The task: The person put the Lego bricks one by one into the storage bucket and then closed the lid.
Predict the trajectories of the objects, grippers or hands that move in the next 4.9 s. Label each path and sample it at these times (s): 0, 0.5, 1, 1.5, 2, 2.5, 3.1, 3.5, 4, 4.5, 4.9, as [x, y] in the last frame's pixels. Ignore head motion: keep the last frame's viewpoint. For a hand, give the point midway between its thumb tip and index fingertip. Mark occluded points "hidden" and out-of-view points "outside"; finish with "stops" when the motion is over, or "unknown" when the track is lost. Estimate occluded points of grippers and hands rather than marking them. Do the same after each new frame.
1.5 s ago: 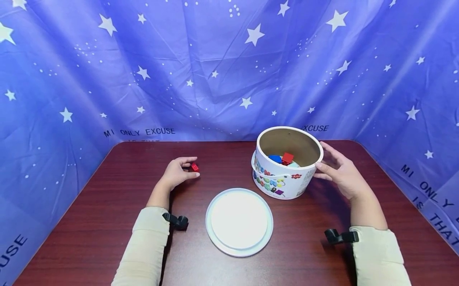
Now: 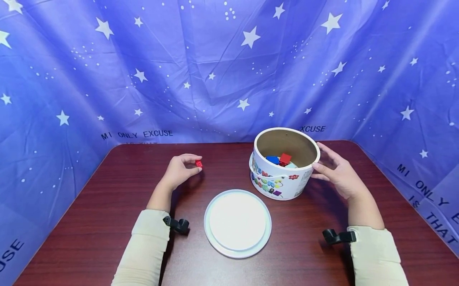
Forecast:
small red Lego brick: [199, 164] [204, 161] [211, 162] [217, 163] [229, 158] [244, 147] [270, 141] [273, 143] hidden hidden hidden
left hand: [203, 164] [208, 161] [216, 163] [222, 164] [234, 158] [251, 149] [276, 143] [279, 145] [274, 141] [261, 146] [241, 157]

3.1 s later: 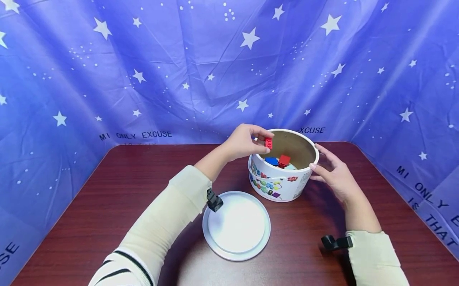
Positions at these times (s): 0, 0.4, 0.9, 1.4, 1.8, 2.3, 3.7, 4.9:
left hand: [275, 144] [278, 147] [273, 143] [260, 147] [240, 158] [217, 177] [207, 217] [211, 213]
right hand: [316, 155] [316, 155] [316, 156] [317, 155] [317, 162] [315, 179] [270, 222] [273, 219]

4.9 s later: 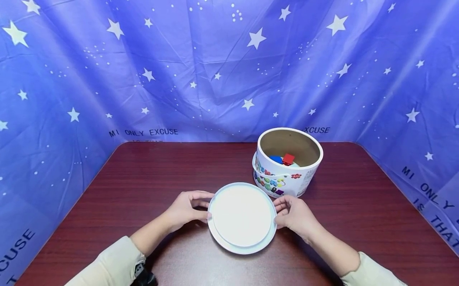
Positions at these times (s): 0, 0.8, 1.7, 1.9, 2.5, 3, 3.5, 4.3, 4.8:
round white bucket lid: [242, 218] [244, 191] [264, 174] [269, 165] [281, 147] [291, 139] [293, 145] [290, 148] [290, 148]
left hand: [216, 208] [215, 180] [230, 158] [232, 157] [244, 144] [261, 138] [268, 146] stops
right hand: [277, 215] [284, 190] [307, 174] [308, 173] [324, 158] [327, 144] [324, 147] [319, 146] [318, 146]

